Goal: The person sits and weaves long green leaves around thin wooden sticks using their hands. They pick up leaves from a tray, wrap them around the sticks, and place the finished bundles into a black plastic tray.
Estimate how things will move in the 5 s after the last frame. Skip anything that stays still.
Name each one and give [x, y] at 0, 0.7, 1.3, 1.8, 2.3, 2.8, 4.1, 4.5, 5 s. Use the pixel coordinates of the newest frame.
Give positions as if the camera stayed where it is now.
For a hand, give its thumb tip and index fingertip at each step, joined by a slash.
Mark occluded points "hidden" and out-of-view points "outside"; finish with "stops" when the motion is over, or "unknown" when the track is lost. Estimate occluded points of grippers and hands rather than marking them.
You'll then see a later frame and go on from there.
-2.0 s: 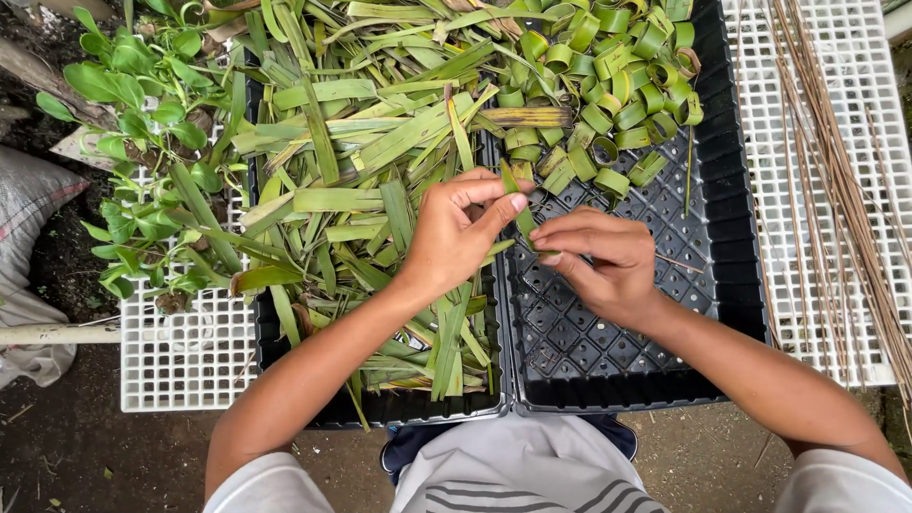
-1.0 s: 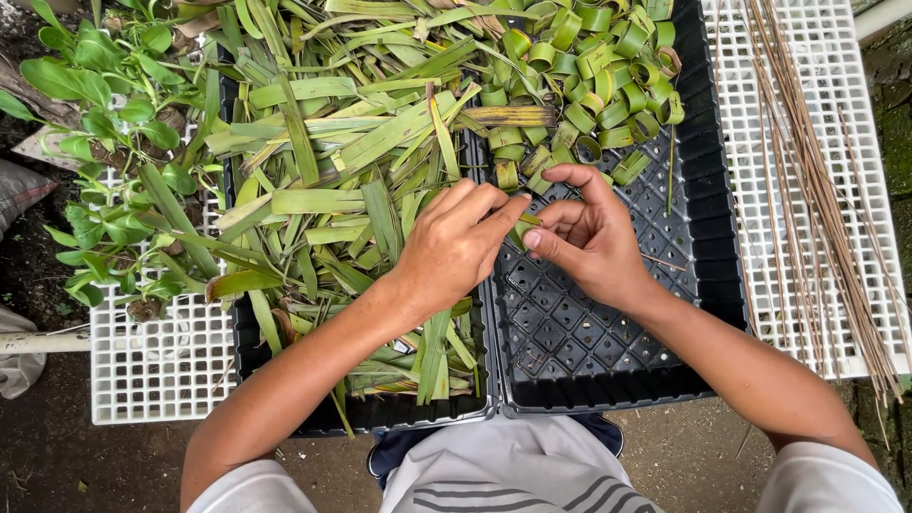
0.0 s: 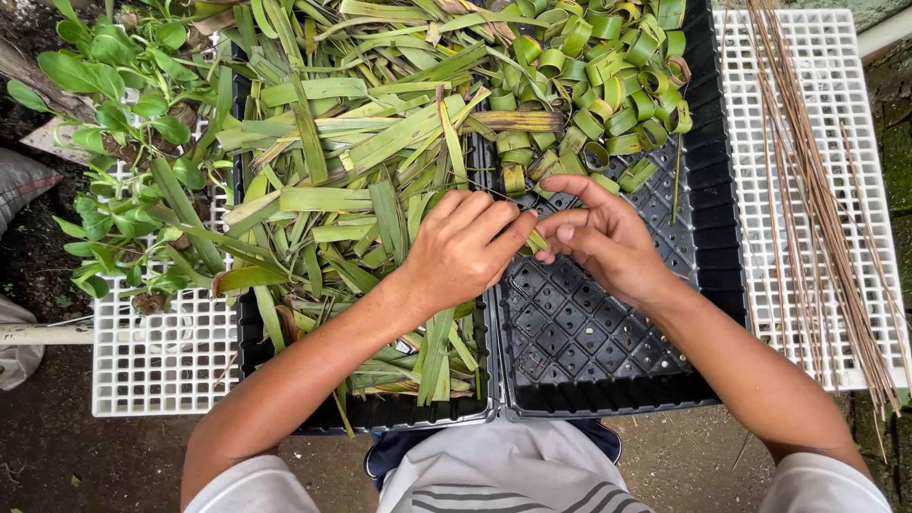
yellow-green leaf strip for a ring: [534, 239] [536, 215] [464, 165] [445, 196] [445, 198] [457, 212] [479, 224] [474, 213] [477, 230]
thin wooden stick: [586, 235] [586, 235] [586, 235] [565, 228] [597, 231] [586, 245] [588, 263] [584, 240] [578, 239]
left hand: [522, 228]/[532, 220] [533, 235]/[536, 219] [460, 184]/[471, 176] [442, 212]/[455, 204] [450, 218]/[458, 200] [458, 232]/[464, 214] [458, 234]/[478, 226] [462, 229]/[473, 219] [464, 239]/[476, 235]
right hand: [561, 235]/[549, 186] [539, 240]/[564, 185] [532, 221]/[527, 202] [496, 190]/[484, 174] [501, 213]/[482, 205] [486, 227]/[476, 226] [495, 226]/[487, 234] [487, 220]/[479, 222] [480, 235]/[477, 239]

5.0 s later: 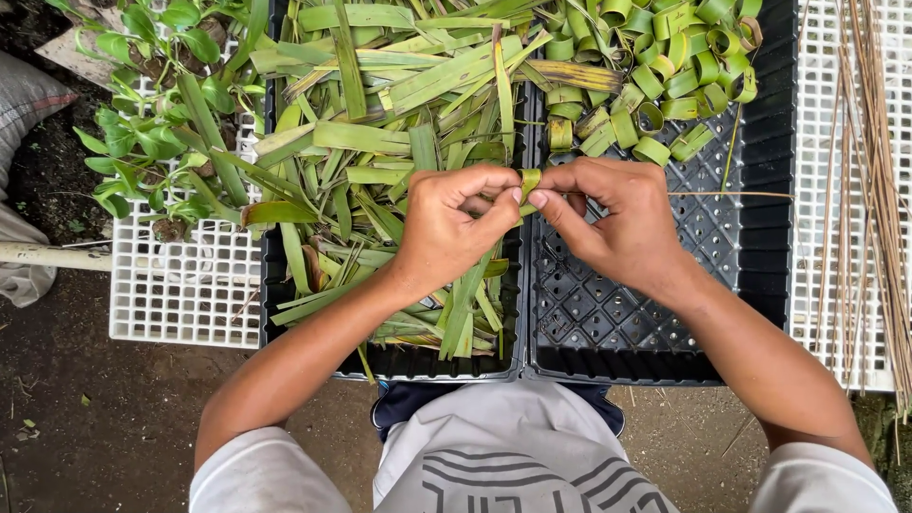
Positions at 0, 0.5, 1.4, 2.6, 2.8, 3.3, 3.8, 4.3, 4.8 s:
yellow-green leaf strip for a ring: [530, 182] [529, 189] [521, 182] [527, 183] [527, 183] [527, 181] [515, 183] [487, 180] [581, 243]
thin wooden stick: [663, 194] [643, 184] [681, 174] [679, 164] [678, 165] [674, 186] [679, 205] [652, 187] [710, 169]
left hand: [515, 191]/[528, 188] [512, 195]/[528, 191] [518, 193]/[540, 184] [505, 198]/[533, 180] [505, 197]/[532, 182] [507, 198]/[529, 186] [512, 195]/[519, 191] [487, 203]/[499, 196] [567, 247]/[569, 216]
right hand: [534, 189]/[529, 192] [533, 194]/[526, 192] [546, 182]/[544, 191] [541, 183]/[544, 189] [541, 186]/[546, 193] [540, 189]/[545, 197] [539, 194]/[532, 199] [556, 180]/[545, 178] [603, 140]/[596, 134]

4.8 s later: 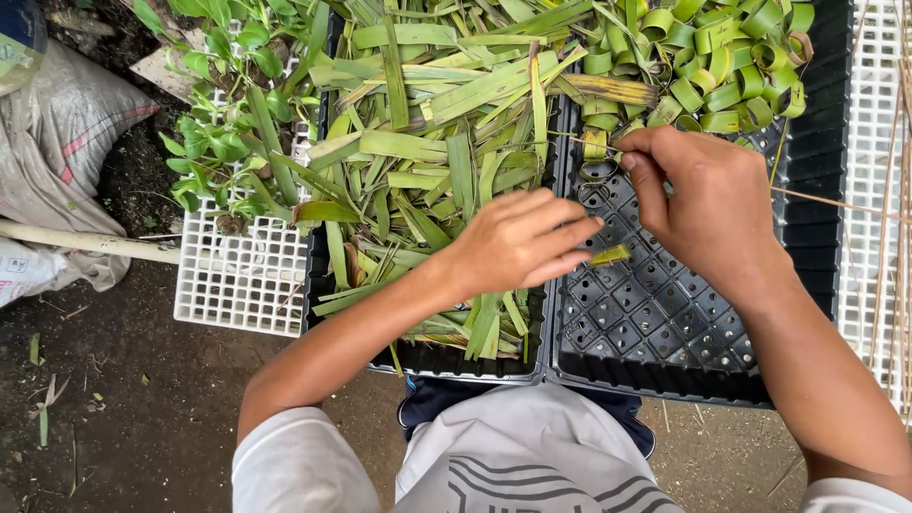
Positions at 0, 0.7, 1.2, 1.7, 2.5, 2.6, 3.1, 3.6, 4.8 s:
yellow-green leaf strip for a ring: [610, 255] [666, 186] stops
thin wooden stick: [734, 181] [738, 205] [693, 217] [679, 236] stops
long flat green leaf strip: hidden hidden [491, 86] [488, 72] [446, 91] stops
left hand: [592, 256]/[595, 225] [418, 7]/[429, 10] [493, 53]/[493, 41] [478, 41]/[485, 26] [433, 172]/[447, 156] [436, 233]/[458, 210] [403, 161]/[401, 104] [367, 341]/[390, 256] [432, 220]/[441, 196]
right hand: [631, 153]/[624, 147] [607, 259]/[624, 272] [600, 236]/[594, 202] [594, 195]/[598, 186] [611, 185]/[612, 188] [608, 188]/[612, 190] [608, 191]/[612, 180] [451, 300]/[431, 267] [488, 223]/[494, 238]

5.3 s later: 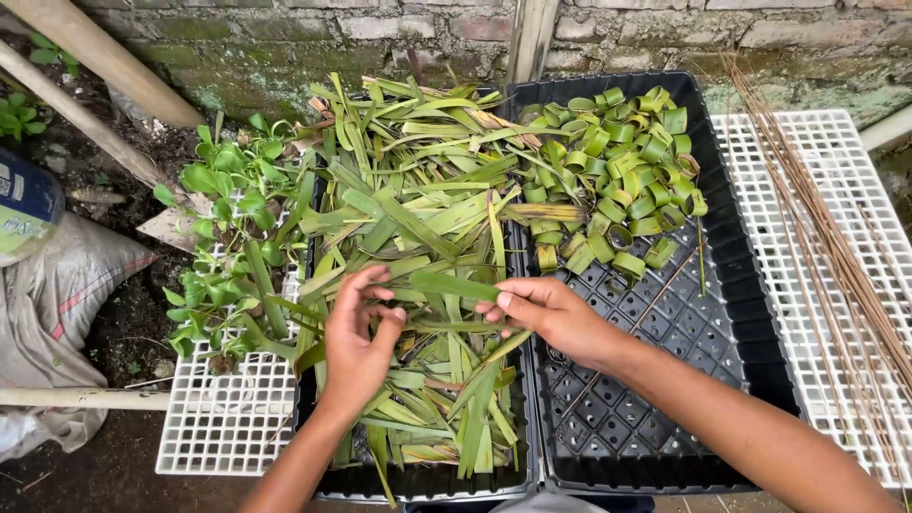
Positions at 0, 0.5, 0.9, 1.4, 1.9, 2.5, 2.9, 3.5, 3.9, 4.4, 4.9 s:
green leaf strip for a ring: [456, 286] [464, 273] [476, 309] [535, 259] [474, 303] [496, 290] [501, 304] [515, 307] [516, 314] [512, 324] [507, 319]
left hand: [397, 311]/[387, 265] [442, 309]/[441, 280] [469, 305]/[470, 324] [446, 306]/[431, 258] [468, 270]/[462, 292] [485, 287]/[496, 275] [486, 293]/[505, 283] [498, 302]/[512, 300] [496, 303]/[511, 305] [493, 311]/[510, 311] [492, 310]/[498, 315]
right hand: [502, 300]/[477, 301] [501, 306]/[481, 299] [490, 324]/[483, 319] [533, 269]/[533, 269] [505, 334]/[493, 306] [505, 312]/[505, 277] [509, 312]/[519, 274] [516, 309]/[526, 271] [525, 305]/[523, 277] [520, 328]/[525, 290] [520, 324]/[512, 303]

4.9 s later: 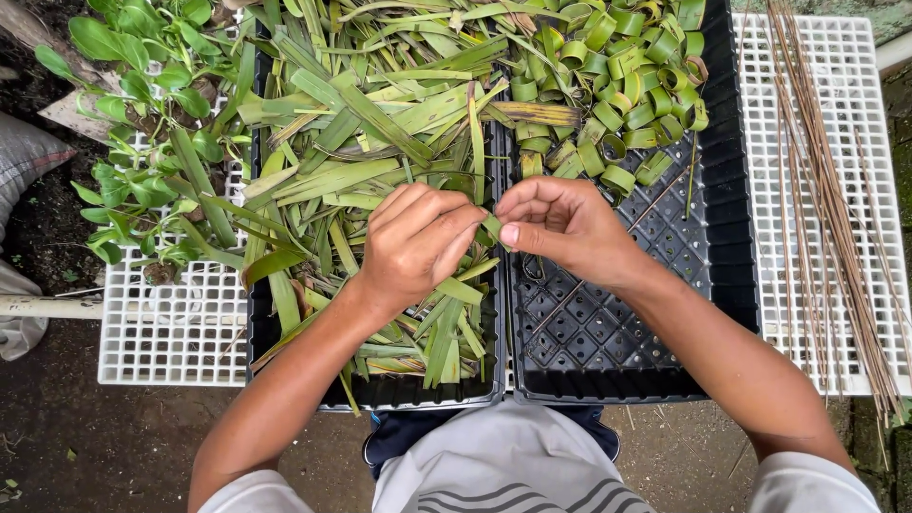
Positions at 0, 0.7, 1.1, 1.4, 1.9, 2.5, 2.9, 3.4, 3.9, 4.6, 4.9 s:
green leaf strip for a ring: [489, 228] [489, 220] [499, 226] [503, 234] [504, 236] [499, 234] [498, 210] [463, 181] [472, 194] stops
left hand: [474, 216]/[480, 222] [469, 205]/[481, 205] [485, 215]/[496, 209] [489, 222]/[507, 218] [488, 221]/[507, 222] [480, 221]/[498, 224] [494, 224]/[496, 212] [456, 200]/[462, 190] [467, 205]/[475, 194] [461, 215]/[471, 197] [465, 216]/[474, 190]
right hand: [502, 234]/[495, 211] [503, 231]/[512, 204] [508, 221]/[527, 199] [509, 225]/[529, 201] [509, 226]/[531, 199] [506, 235]/[528, 205] [507, 221]/[547, 192] [513, 286]/[512, 279] [550, 317]/[557, 328] [491, 218]/[479, 213] [489, 216]/[480, 212]

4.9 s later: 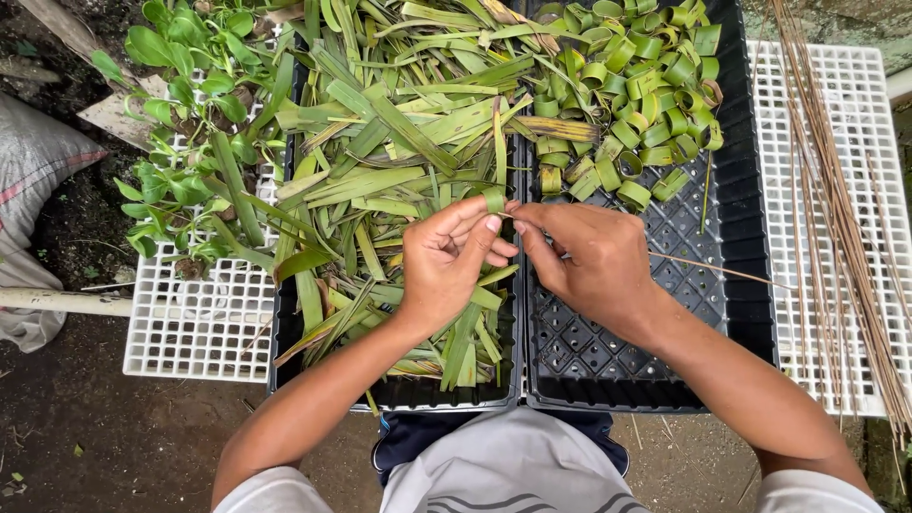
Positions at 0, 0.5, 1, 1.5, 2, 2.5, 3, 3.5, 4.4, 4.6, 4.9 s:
thin wooden stick: [646, 252] [644, 261] [635, 277] [631, 233] [634, 228] [625, 224] [633, 230] [641, 220] [614, 255] [582, 289] [648, 226]
green leaf strip for a ring: [494, 201] [489, 203] [497, 213] [500, 197] [507, 209] [512, 231] [511, 226] [510, 215] [469, 193] [447, 177] [446, 202]
left hand: [494, 221]/[503, 197] [488, 221]/[499, 199] [489, 230]/[507, 218] [489, 221]/[499, 205] [497, 221]/[507, 215] [504, 238]/[515, 236] [499, 230]/[514, 224] [499, 230]/[511, 213] [464, 207]/[477, 200] [443, 193]/[451, 191] [445, 221]/[456, 209]
right hand: [520, 221]/[510, 217] [525, 220]/[513, 223] [525, 225]/[510, 230] [521, 206]/[509, 209] [520, 222]/[512, 224] [521, 236]/[512, 239] [531, 227]/[518, 226] [527, 219]/[521, 221] [532, 228]/[519, 223] [509, 247]/[494, 236] [564, 189]/[551, 184]

